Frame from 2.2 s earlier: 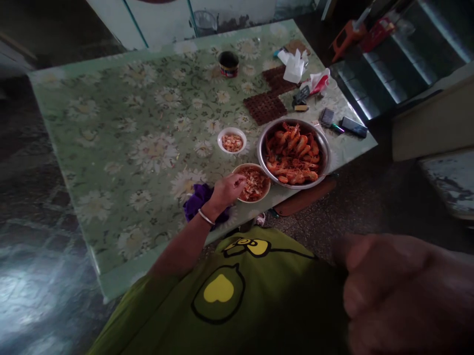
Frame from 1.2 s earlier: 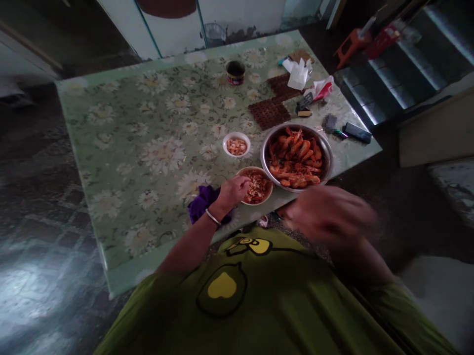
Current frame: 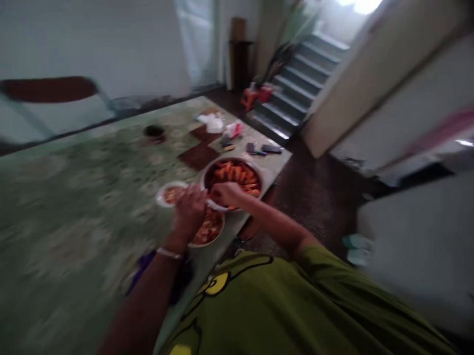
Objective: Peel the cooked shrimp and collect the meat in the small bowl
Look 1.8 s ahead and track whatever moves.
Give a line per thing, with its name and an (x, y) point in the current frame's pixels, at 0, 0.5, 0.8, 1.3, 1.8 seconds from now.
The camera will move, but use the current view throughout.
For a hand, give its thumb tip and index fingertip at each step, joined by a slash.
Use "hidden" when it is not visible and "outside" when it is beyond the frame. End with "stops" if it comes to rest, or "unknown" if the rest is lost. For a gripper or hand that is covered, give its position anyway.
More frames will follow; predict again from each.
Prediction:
cooked orange shrimp: (207, 194) (216, 204) (213, 207) (207, 211) (210, 216)
left hand: (207, 203)/(209, 199) (217, 207)/(217, 212) unknown
right hand: (211, 197)/(213, 195) (225, 205)/(227, 199) outside/(444, 154) (358, 231)/(342, 190) (351, 234)/(347, 226)

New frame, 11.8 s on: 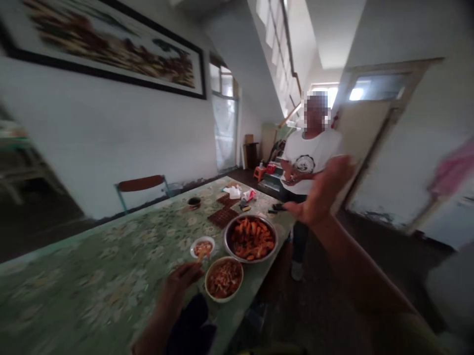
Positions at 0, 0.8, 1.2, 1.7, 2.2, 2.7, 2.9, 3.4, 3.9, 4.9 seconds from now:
cooked orange shrimp: (201, 256) (201, 258) (215, 263) (215, 270) (217, 268) (217, 271) (222, 295) (201, 320) (224, 267) (228, 250)
left hand: (198, 266)/(198, 268) (194, 273)/(195, 274) (213, 273)/(211, 273) (212, 279)/(215, 272) (216, 276)/(216, 278) (199, 253)/(195, 276) (190, 257)/(192, 281) (177, 267)/(185, 285) (220, 267)/(221, 267) (223, 252)/(222, 255)
right hand: (275, 199)/(293, 166) (311, 174)/(370, 130) (219, 256)/(218, 251) (213, 274)/(213, 278) (217, 274)/(216, 275) (216, 276)/(198, 253) (203, 290)/(183, 289) (198, 309)/(196, 314) unknown

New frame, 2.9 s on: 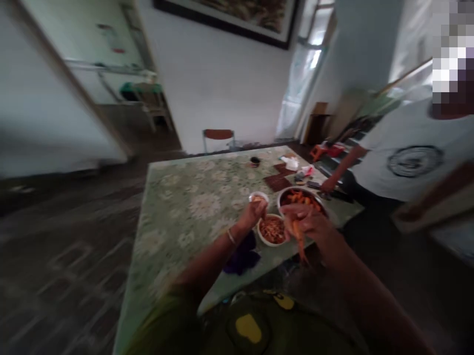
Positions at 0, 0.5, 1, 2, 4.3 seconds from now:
cooked orange shrimp: (298, 236) (278, 243) (283, 218) (290, 206) (278, 208)
left hand: (266, 197)/(261, 215) (255, 200)/(255, 215) (281, 216)/(279, 217) (287, 206)/(283, 209) (281, 211)/(279, 216)
right hand: (284, 225)/(266, 217) (281, 235)/(270, 237) unknown

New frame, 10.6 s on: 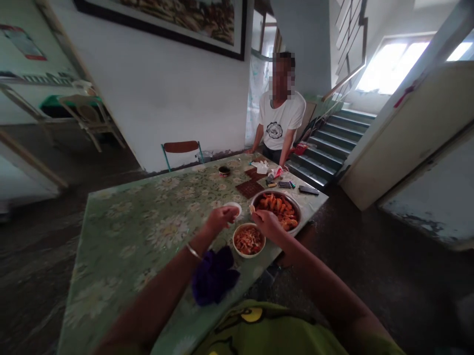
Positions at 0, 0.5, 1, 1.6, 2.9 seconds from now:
left hand: (236, 209)/(233, 216) (249, 211)/(247, 220) (249, 212)/(248, 219) (252, 208)/(254, 209) (251, 204)/(251, 210)

